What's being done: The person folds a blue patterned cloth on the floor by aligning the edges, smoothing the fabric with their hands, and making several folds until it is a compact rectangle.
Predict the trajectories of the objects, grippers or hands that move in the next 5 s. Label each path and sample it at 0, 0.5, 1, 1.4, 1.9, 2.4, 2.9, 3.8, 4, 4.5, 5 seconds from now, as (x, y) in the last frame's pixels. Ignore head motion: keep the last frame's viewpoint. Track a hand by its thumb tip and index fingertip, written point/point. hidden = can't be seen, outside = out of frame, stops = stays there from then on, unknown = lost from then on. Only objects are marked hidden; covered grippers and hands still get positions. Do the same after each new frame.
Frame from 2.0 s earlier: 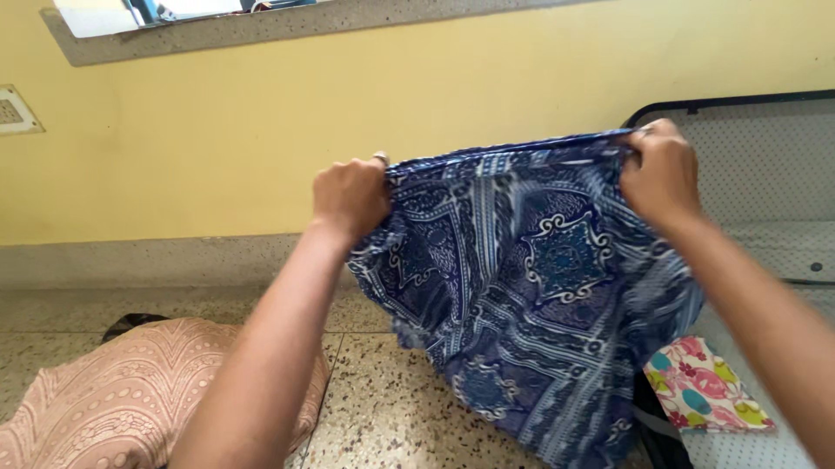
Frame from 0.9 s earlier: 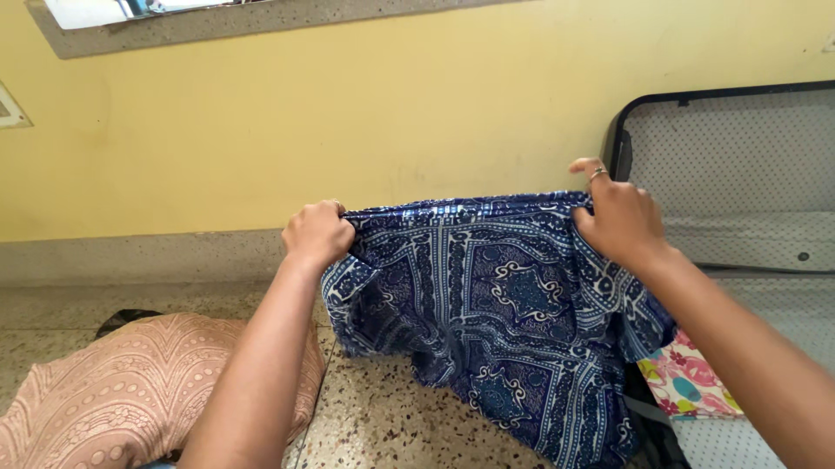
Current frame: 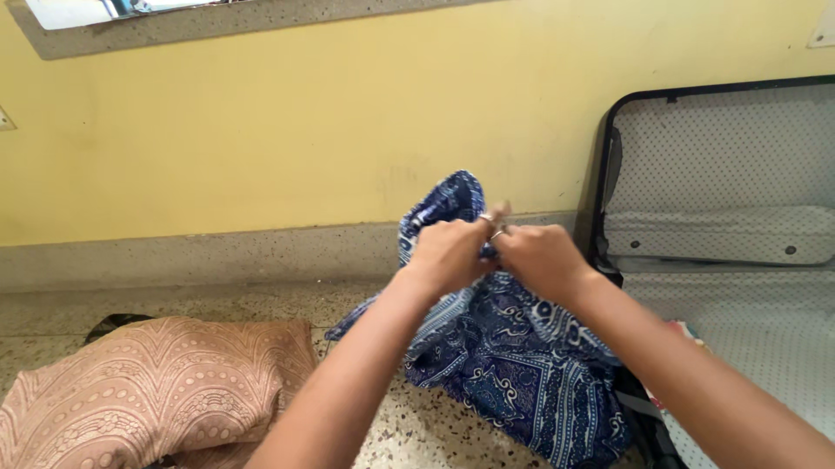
blue patterned cloth: (496, 332) (505, 336) (462, 314) (400, 286) (397, 289) (444, 279) (462, 263) (461, 247) (469, 230) (470, 228) (465, 216)
left hand: (491, 266)/(491, 208) (481, 263)/(473, 255) (396, 201)/(401, 201) (343, 130)/(345, 135) (341, 108)/(343, 112) (350, 104)/(347, 111) (317, 122)/(311, 131) (308, 135)/(301, 145) (304, 134)/(292, 143) (291, 121)/(280, 131) (275, 117)/(263, 128)
right hand: (503, 249)/(501, 239) (496, 263)/(508, 243) (498, 285)/(505, 281) (499, 285)/(493, 277) (435, 346)/(428, 286) (530, 270)/(527, 248) (708, 230)/(699, 219) (834, 176)/(811, 163) outside outside/(834, 71) (792, 66)/(776, 51)

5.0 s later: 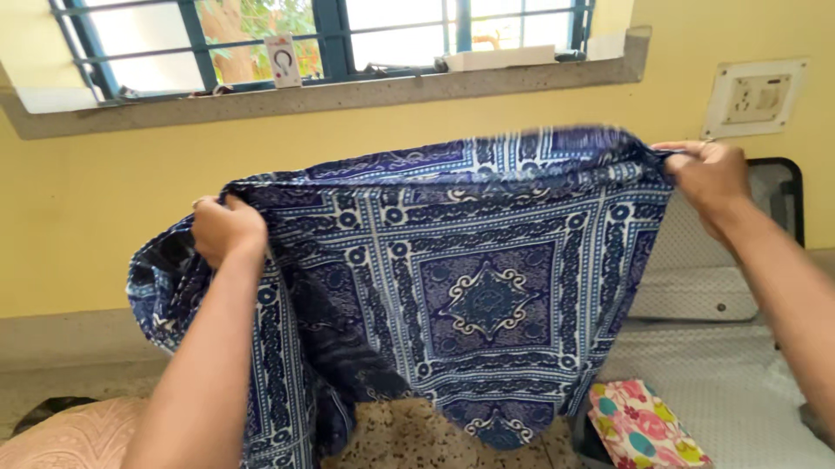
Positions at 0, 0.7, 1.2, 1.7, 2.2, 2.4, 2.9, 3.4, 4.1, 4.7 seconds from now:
blue patterned cloth: (411, 287) (414, 281) (410, 305) (465, 315) (481, 343) (478, 354) (457, 378) (447, 403) (456, 406) (458, 410)
left hand: (230, 196)/(218, 205) (233, 177)/(219, 184) (260, 181)/(246, 194) (321, 210)/(318, 226) (350, 278)/(340, 262) (364, 297)/(355, 281) (366, 330)/(365, 325) (404, 362)/(389, 343) (441, 396)/(430, 388) (416, 429)/(421, 403)
right hand: (665, 163)/(653, 151) (690, 179)/(680, 164) (641, 241)/(648, 222) (653, 158)/(647, 169) (641, 229)/(648, 238) (579, 267)/(591, 266) (541, 263)/(548, 281) (472, 336)/(475, 348) (444, 423)/(441, 412) (464, 449)/(454, 404)

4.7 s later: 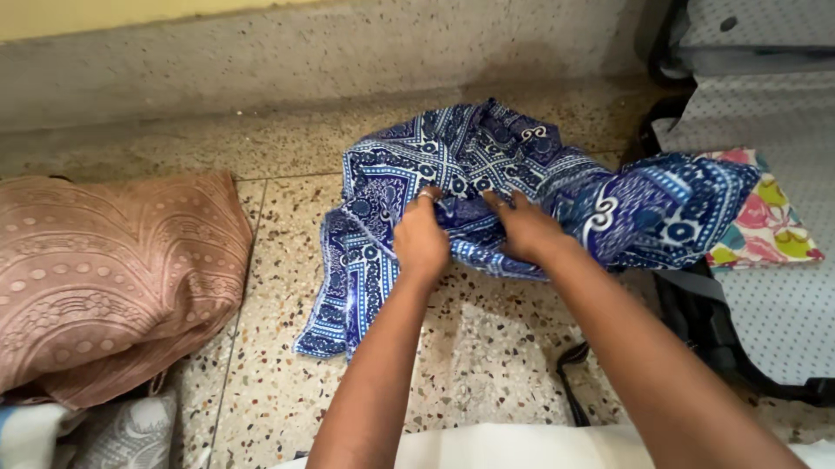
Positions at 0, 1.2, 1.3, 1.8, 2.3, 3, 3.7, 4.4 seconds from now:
blue patterned cloth: (496, 202) (482, 208) (482, 209) (483, 210) (480, 209) (476, 228) (452, 229) (458, 247)
left hand: (430, 230)/(437, 193) (422, 254)/(412, 209) (421, 256)/(412, 209) (426, 250)/(436, 205) (429, 248)/(434, 210) (411, 248)/(425, 221) (390, 239)/(409, 214) (388, 237)/(410, 219)
right hand: (500, 252)/(487, 193) (499, 251)/(491, 203) (499, 250)/(491, 203) (476, 237)/(468, 227) (484, 245)/(482, 242) (450, 280)/(463, 259) (515, 221)/(512, 209) (527, 191)/(551, 164)

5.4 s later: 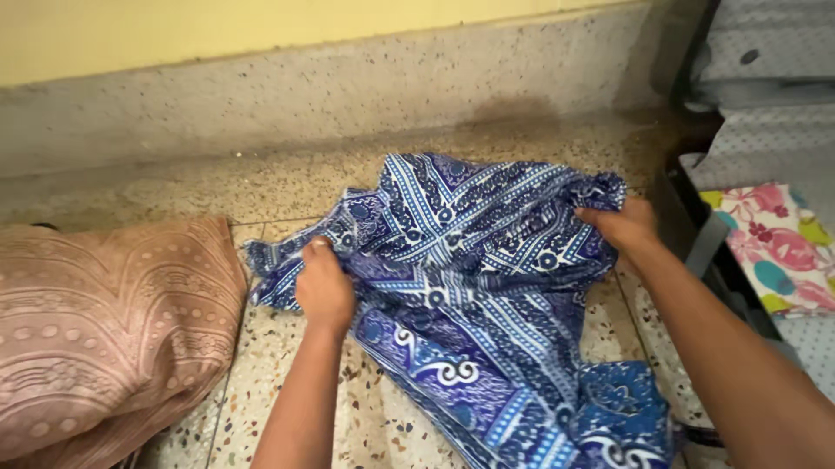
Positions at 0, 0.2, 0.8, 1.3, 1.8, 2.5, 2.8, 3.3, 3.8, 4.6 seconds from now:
blue patterned cloth: (470, 293) (471, 274) (493, 232) hidden hidden (612, 27) outside (620, 83) (533, 320) (483, 237)
left hand: (331, 266)/(327, 250) (274, 220)/(256, 196) outside unknown
right hand: (583, 215)/(597, 214) (644, 182)/(657, 198) outside unknown

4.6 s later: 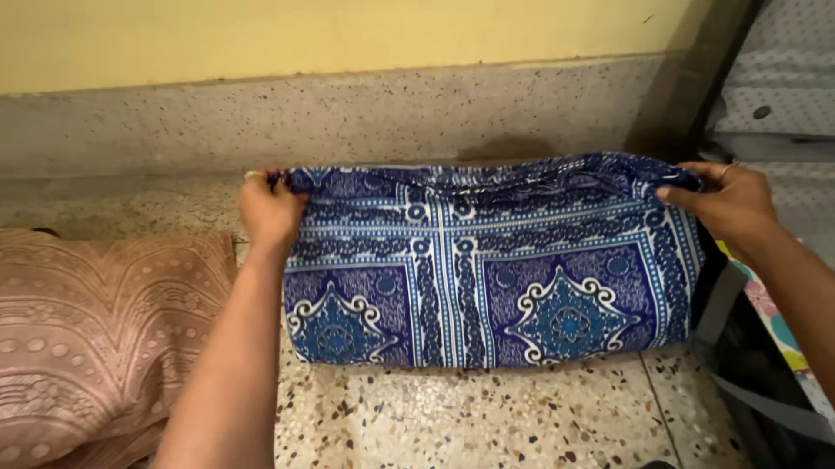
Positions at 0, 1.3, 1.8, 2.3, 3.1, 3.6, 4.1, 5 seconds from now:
blue patterned cloth: (489, 267) (476, 283) (464, 300) (475, 307) (480, 304) (478, 305) (480, 304) (486, 312)
left hand: (286, 183)/(283, 178) (396, 326)/(376, 293) (383, 348)/(361, 321) (384, 365)/(368, 334) (315, 369)/(305, 386) (306, 394)/(272, 414) (396, 318)/(385, 286) (409, 346)/(385, 316)
right hand: (659, 195)/(673, 175) (573, 311)/(599, 274) (536, 318)/(561, 285) (403, 343)/(410, 298) unknown

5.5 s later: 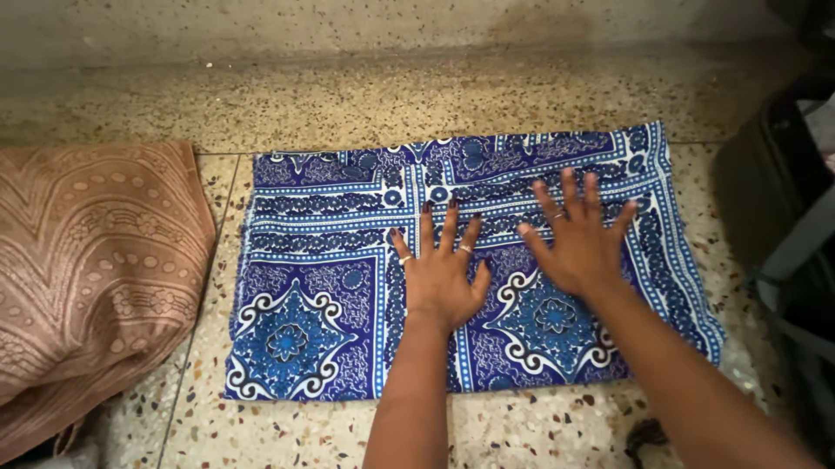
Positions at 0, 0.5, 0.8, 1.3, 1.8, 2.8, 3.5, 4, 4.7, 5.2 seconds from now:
blue patterned cloth: (470, 264) (464, 272) (463, 268) (461, 264) (467, 264) (476, 266) (468, 270) (474, 277) (467, 289) (467, 289)
left hand: (484, 267)/(475, 220) (485, 267)/(473, 219) (485, 260)/(473, 217) (483, 259)/(470, 216) (469, 252)/(457, 217) (312, 276)/(257, 269) (446, 268)/(420, 230) (470, 260)/(466, 240) (478, 219)/(465, 190) (423, 209)/(415, 187)
right hand: (522, 230)/(539, 182) (563, 226)/(595, 183) (494, 315)/(503, 264) (608, 258)/(641, 217) (542, 280)/(563, 230) (521, 296)/(536, 246) (520, 302)/(536, 251) (522, 244)/(522, 200) (507, 205)/(517, 180) (518, 204)/(521, 173)

